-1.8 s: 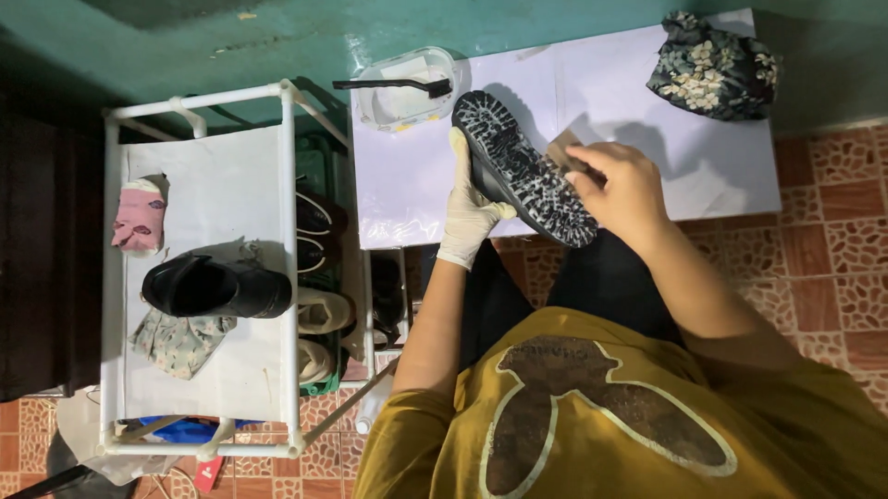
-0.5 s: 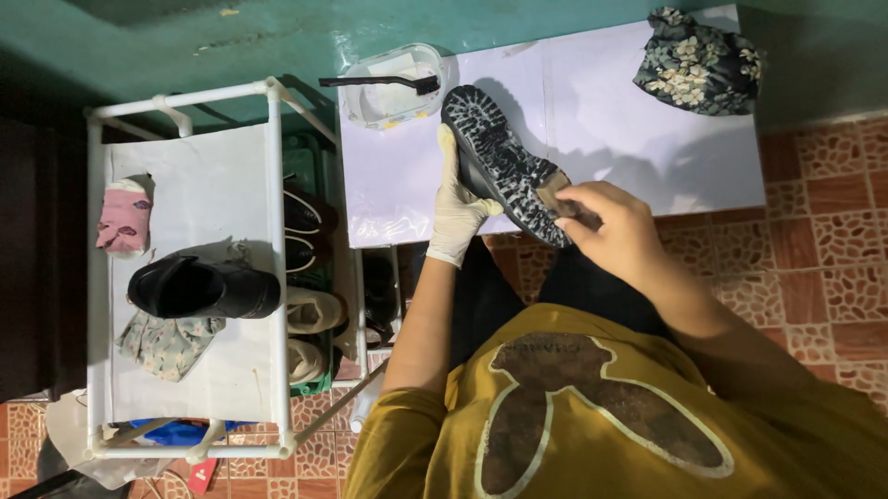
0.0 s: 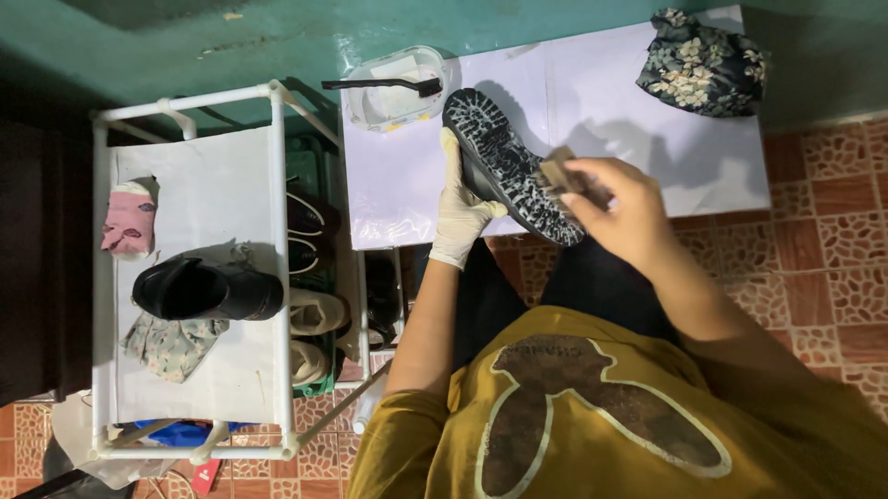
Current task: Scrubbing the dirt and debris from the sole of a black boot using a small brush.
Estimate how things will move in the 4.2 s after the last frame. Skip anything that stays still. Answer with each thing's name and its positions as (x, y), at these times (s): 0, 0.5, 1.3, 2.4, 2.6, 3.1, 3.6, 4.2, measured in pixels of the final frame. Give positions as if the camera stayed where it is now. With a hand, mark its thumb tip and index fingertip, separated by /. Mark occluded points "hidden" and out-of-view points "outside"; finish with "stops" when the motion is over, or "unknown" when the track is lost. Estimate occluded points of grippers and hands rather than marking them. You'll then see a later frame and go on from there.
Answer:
small wooden scrub brush: (570, 179) (536, 168) (531, 172) (531, 152) (533, 155) (561, 161) (578, 147) (565, 151)
right hand: (560, 201)/(556, 174) (538, 180)/(526, 159) (533, 188)/(525, 166) (527, 174)/(517, 154) (532, 178)/(523, 158) (565, 165)/(564, 140) (578, 152)/(578, 129) (567, 165)/(559, 149)

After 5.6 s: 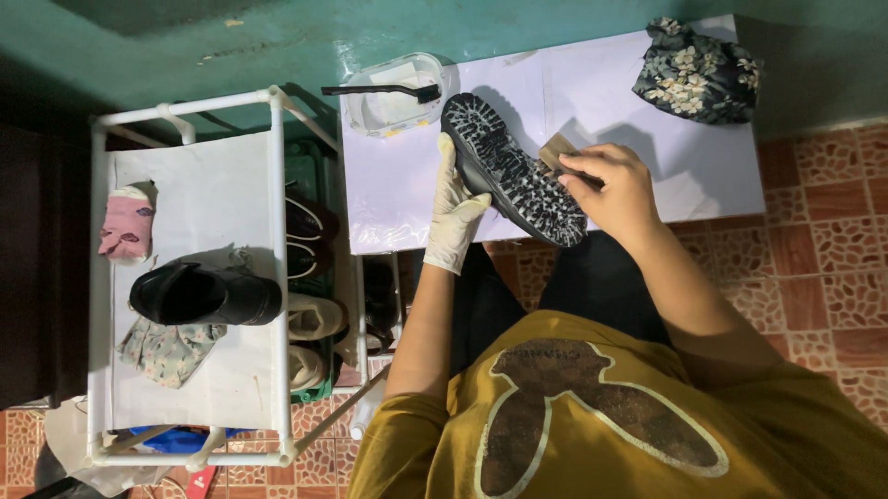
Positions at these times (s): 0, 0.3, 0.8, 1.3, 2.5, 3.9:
small wooden scrub brush: (568, 159) (568, 160) (557, 158) (504, 128) (480, 130) (488, 122)
left hand: (493, 198)/(443, 140) (484, 188)/(441, 140) (479, 177)/(431, 134) (480, 176)/(430, 132) (480, 171)/(434, 126) (482, 195)/(449, 142)
right hand: (566, 174)/(562, 157) (563, 177)/(561, 158) (553, 172)/(549, 151) (513, 140)/(494, 113) (477, 126)/(465, 106) (498, 133)/(477, 107)

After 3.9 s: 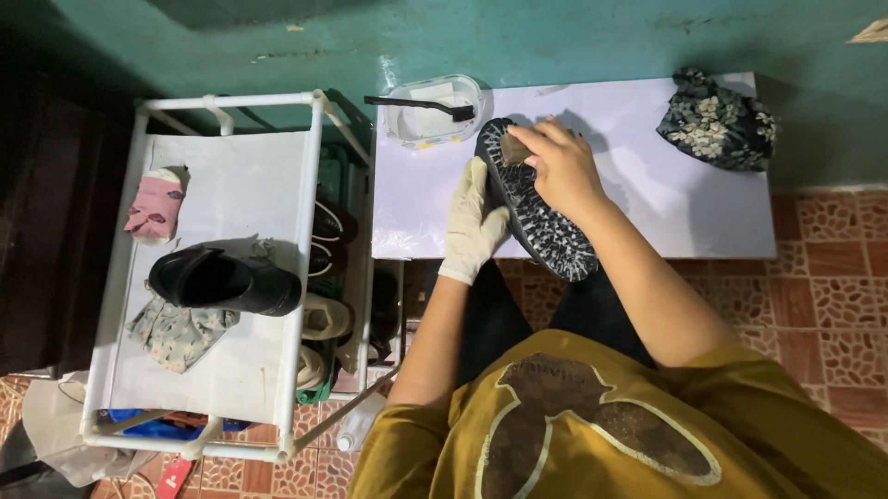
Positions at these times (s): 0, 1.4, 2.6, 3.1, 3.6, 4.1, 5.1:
small wooden scrub brush: (520, 147) (526, 139) (511, 111) (516, 119) (516, 120) (501, 112) (519, 141)
left hand: (506, 215)/(480, 161) (531, 233)/(477, 153) stops
right hand: (528, 157)/(511, 131) (539, 153)/(528, 122) (527, 122)/(506, 100) (524, 135)/(505, 119) (532, 121)/(507, 111) (516, 113)/(495, 108) (532, 145)/(512, 147)

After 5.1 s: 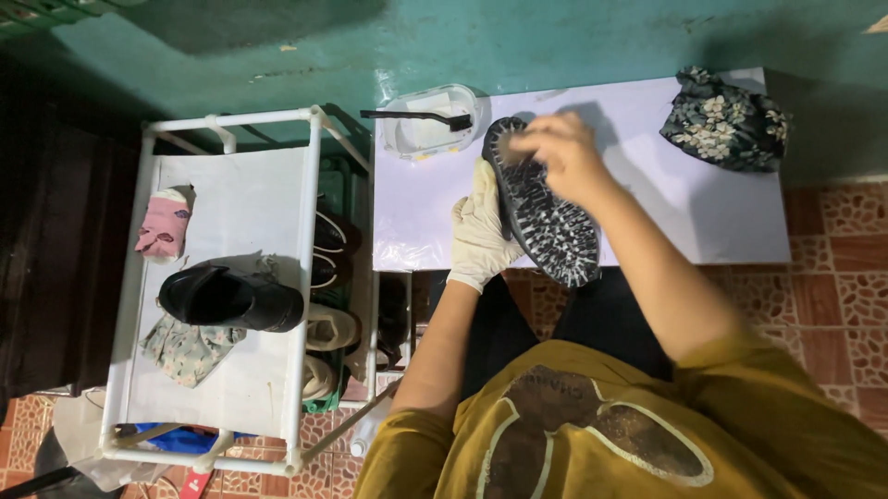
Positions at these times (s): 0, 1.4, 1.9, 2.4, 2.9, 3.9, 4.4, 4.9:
small wooden scrub brush: (519, 148) (578, 205) (577, 218) (581, 212) (583, 212) (586, 211) (592, 211) (593, 214)
left hand: (540, 241)/(493, 168) (537, 238)/(493, 165) (542, 254)/(499, 165) (544, 274)/(499, 163) (553, 273)/(499, 165) (516, 211)/(499, 190) (521, 188)/(502, 175) (512, 190)/(512, 183)
right hand: (533, 152)/(512, 155) (596, 211)/(574, 205) (595, 223)/(579, 220) (596, 217)/(581, 214) (595, 218)/(583, 214) (598, 223)/(587, 217) (599, 223)/(594, 215) (599, 226)/(597, 220)

